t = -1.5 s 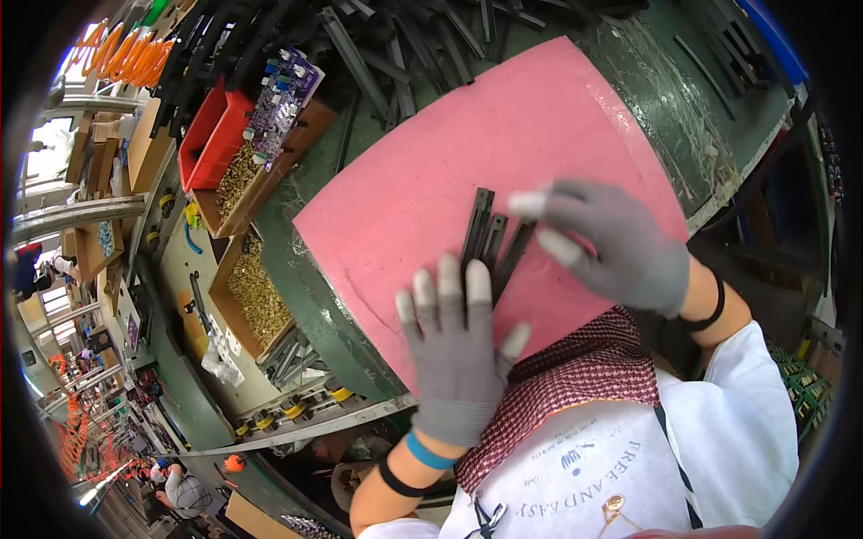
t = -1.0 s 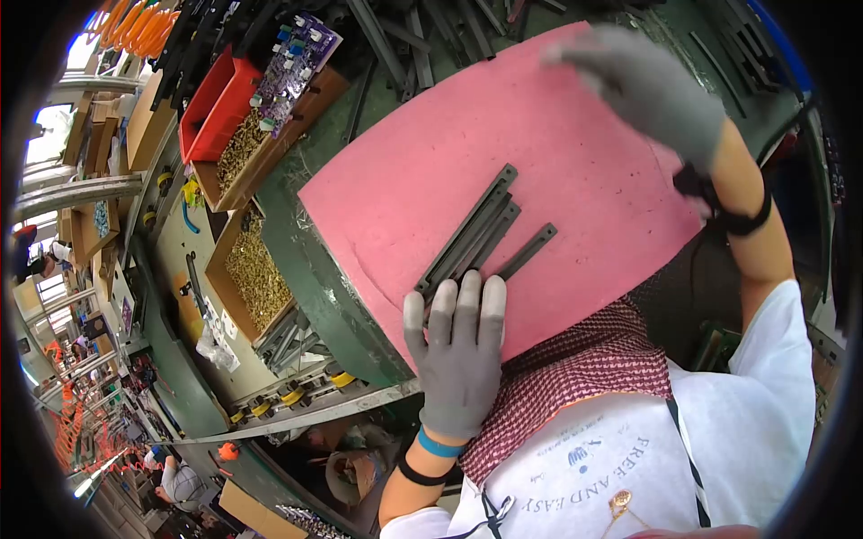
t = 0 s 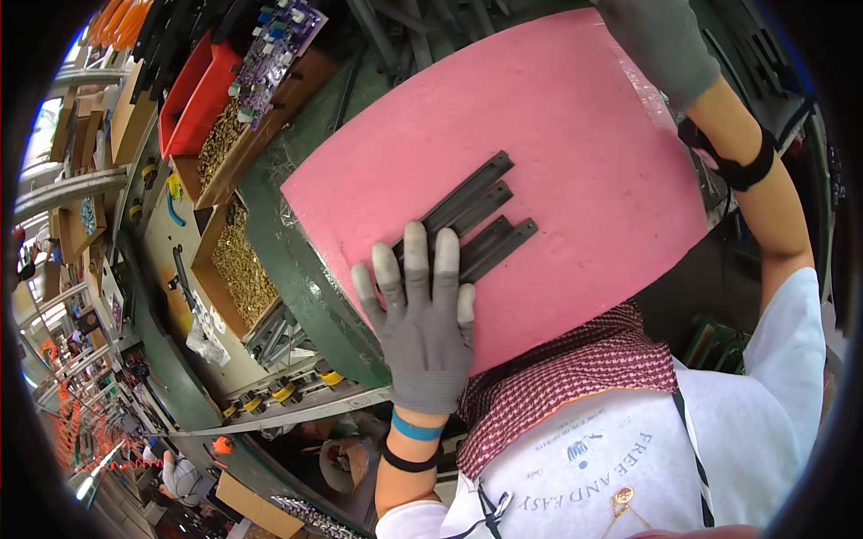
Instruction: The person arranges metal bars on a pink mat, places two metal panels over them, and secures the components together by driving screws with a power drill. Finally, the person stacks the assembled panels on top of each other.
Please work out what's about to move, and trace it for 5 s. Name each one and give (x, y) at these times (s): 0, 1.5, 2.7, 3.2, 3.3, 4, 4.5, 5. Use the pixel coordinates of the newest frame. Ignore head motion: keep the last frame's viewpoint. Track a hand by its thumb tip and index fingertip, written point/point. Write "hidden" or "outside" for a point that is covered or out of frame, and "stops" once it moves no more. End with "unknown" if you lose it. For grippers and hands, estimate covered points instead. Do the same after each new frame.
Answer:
bunch of black metal bars: (468, 226) (482, 227) (475, 252) (473, 249) (474, 249) (446, 272) stops
bunch of black metal bars: hidden (593, 201) (599, 169) stops
black metal panel with brass nuts: hidden hidden hidden hidden hidden (644, 121) (595, 149) (490, 138)
black metal panel with brass nuts: hidden hidden hidden hidden hidden (696, 231) (664, 246) (728, 153)
left hand: (469, 282)/(439, 237) (523, 269)/(431, 218) (469, 294)/(382, 269) (466, 292)/(384, 266) (465, 293)/(384, 266) (560, 357)/(514, 263) (570, 197)/(614, 192) (360, 91)/(404, 68)
right hand: outside (627, 164)/(626, 154) outside outside outside (727, 254)/(734, 231) (703, 266)/(694, 246) (760, 218)/(752, 191)

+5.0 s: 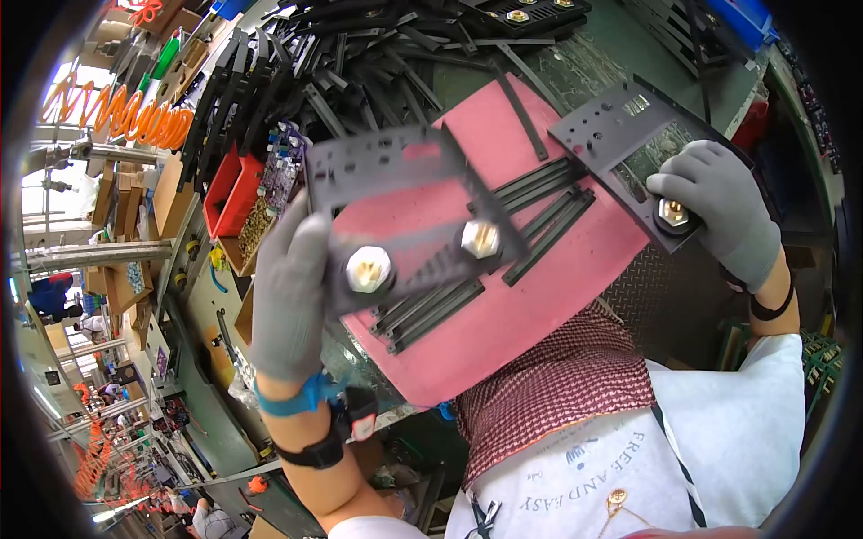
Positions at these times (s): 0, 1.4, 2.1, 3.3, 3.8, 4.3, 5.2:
black metal panel with brass nuts: (405, 216) (405, 290) stops
black metal panel with brass nuts: (645, 155) (516, 199) (513, 193) (513, 193) (513, 193) (513, 193) (521, 191)
orange and black power drill: outside outside outside (714, 158) (731, 222) (705, 196) (682, 100)
left hand: (316, 212)/(345, 188) (207, 263)/(209, 247) (254, 180)/(243, 176) (465, 260)/(489, 257) (511, 227)/(552, 239) (489, 220)/(539, 236) (553, 292)/(556, 260)
right hand: (686, 201)/(661, 180) (564, 283)/(514, 244) unknown

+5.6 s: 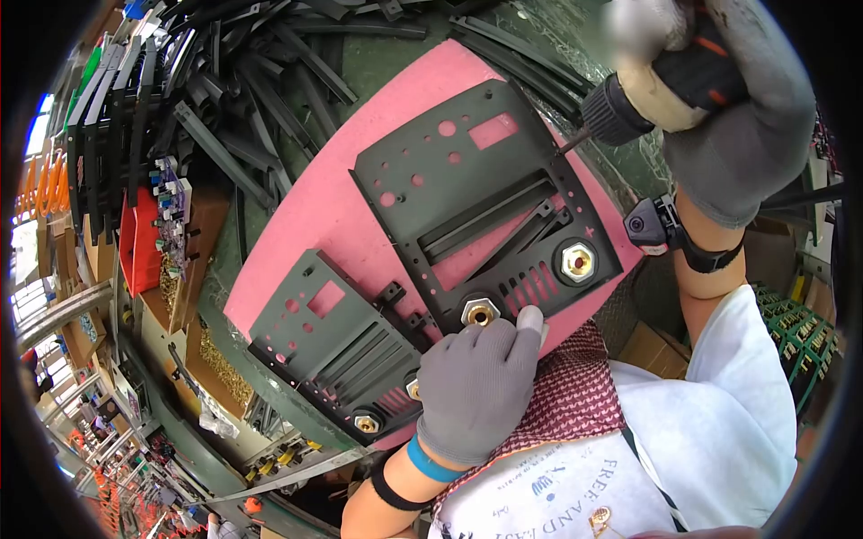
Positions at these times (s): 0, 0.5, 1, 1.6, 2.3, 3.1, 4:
orange and black power drill: (681, 84) (648, 103) (601, 103) (600, 132) hidden (695, 163) (690, 143)
left hand: (528, 341)/(533, 320) (524, 340)/(532, 313) (480, 206)/(468, 150) (476, 198)/(471, 168) (439, 258)/(505, 283) (522, 338)/(510, 313) (555, 332)/(547, 324)
right hand: (738, 52)/(629, 1) (754, 71)/(631, 3) (699, 55)/(572, 24) (793, 130)/(714, 66) outside (697, 146)/(733, 136) (722, 163)/(737, 145)

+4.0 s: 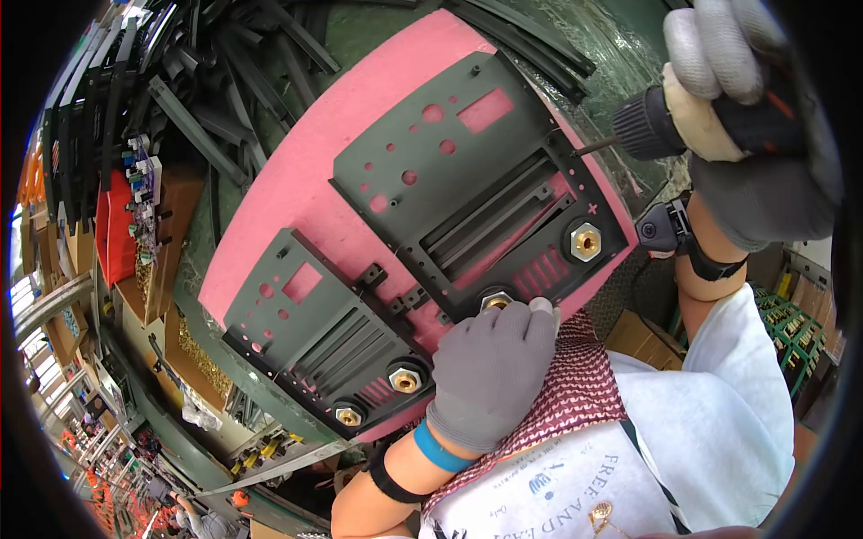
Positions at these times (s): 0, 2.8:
black metal panel with brass nuts: (481, 193) (424, 244)
left hand: (550, 319)/(541, 311) (433, 277)/(489, 268)

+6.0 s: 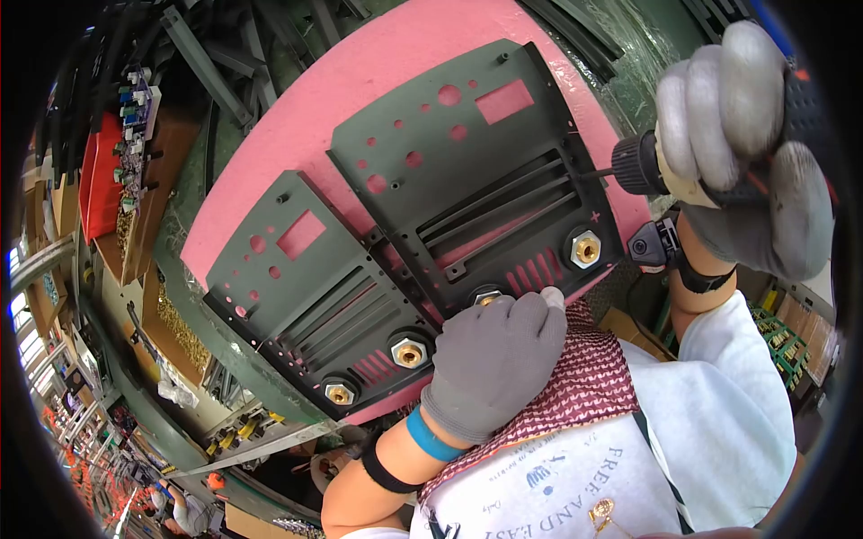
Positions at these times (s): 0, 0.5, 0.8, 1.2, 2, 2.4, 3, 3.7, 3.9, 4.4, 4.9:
black metal panel with brass nuts: (479, 182) (476, 174) (476, 174) (476, 174) (485, 175) (493, 171) (500, 177) (407, 185) stops
orange and black power drill: (701, 164) (794, 319) hidden hidden (773, 201) (751, 189) (735, 214) outside outside outside outside
left hand: (545, 322)/(550, 297) (496, 235)/(521, 209) (475, 205)/(526, 240) (495, 215)/(550, 264) (550, 317)/(558, 294) (563, 310)/(566, 292) (567, 315)/(573, 291) (274, 386)/(291, 339) (233, 398)/(290, 372) (231, 402)/(288, 385) (233, 415)/(305, 384)

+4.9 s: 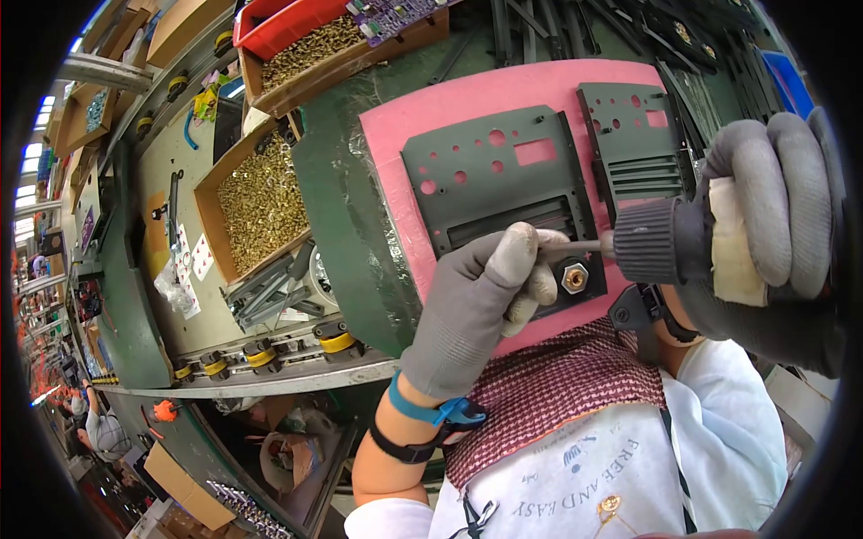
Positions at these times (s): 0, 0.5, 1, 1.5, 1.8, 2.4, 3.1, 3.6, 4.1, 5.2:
black metal panel with brass nuts: (502, 209) (508, 208) (515, 207) (519, 200) (517, 206) (513, 197) (513, 197) (513, 197) (501, 211) (508, 200)
orange and black power drill: (731, 243) (692, 153) (658, 134) (636, 128) (636, 137) (712, 185) (715, 197) (716, 185) (686, 175) (790, 178)
left hand: (517, 223)/(553, 240) (514, 328)/(519, 312) (522, 327)/(528, 306) (531, 209)/(524, 157) (515, 202)/(508, 156) (531, 210)/(543, 195) (512, 193)/(549, 217) (558, 305)/(547, 273) (530, 325)/(527, 310) (530, 279)/(527, 255)
right hand: (822, 250)/(801, 224) (752, 115)/(718, 108) (717, 95)/(679, 93) (703, 53)/(657, 64) (662, 77)/(629, 85) (781, 159)/(756, 149) (782, 148)/(753, 131) (791, 162)/(771, 153) (756, 152)/(739, 150) (778, 182)/(770, 53)

